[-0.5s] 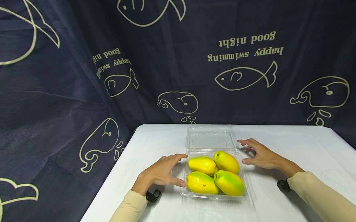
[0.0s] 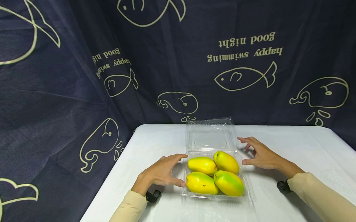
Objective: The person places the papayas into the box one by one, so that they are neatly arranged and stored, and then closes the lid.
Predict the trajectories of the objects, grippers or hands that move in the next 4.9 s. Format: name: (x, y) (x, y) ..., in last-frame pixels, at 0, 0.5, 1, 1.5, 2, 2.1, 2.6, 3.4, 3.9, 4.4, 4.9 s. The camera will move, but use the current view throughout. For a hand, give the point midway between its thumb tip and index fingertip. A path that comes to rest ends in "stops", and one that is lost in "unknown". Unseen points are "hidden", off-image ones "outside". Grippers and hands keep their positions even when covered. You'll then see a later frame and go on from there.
clear plastic clamshell box lid: (211, 135) (211, 131) (212, 130) (212, 130) (214, 136) (213, 137) (214, 143) (213, 152) (213, 158) (215, 162) (215, 166)
left hand: (188, 171) (188, 171) (188, 171) (187, 170) (187, 170) (187, 170) (185, 170) (177, 172) (176, 172) (175, 174) (178, 177)
right hand: (241, 151) (242, 151) (242, 151) (243, 153) (245, 156) (245, 158) (249, 164) (253, 168) (257, 174) (257, 182) (256, 188)

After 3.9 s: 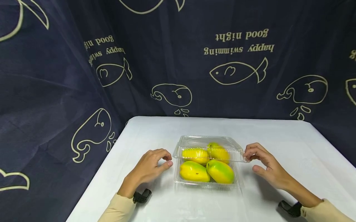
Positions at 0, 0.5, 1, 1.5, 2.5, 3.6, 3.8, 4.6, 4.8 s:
clear plastic clamshell box lid: (208, 149) (209, 152) (209, 156) (209, 158) stops
left hand: (172, 163) (171, 164) (174, 166) (176, 171) stops
right hand: (248, 162) (248, 170) (246, 175) (245, 179) (243, 179) (242, 181) stops

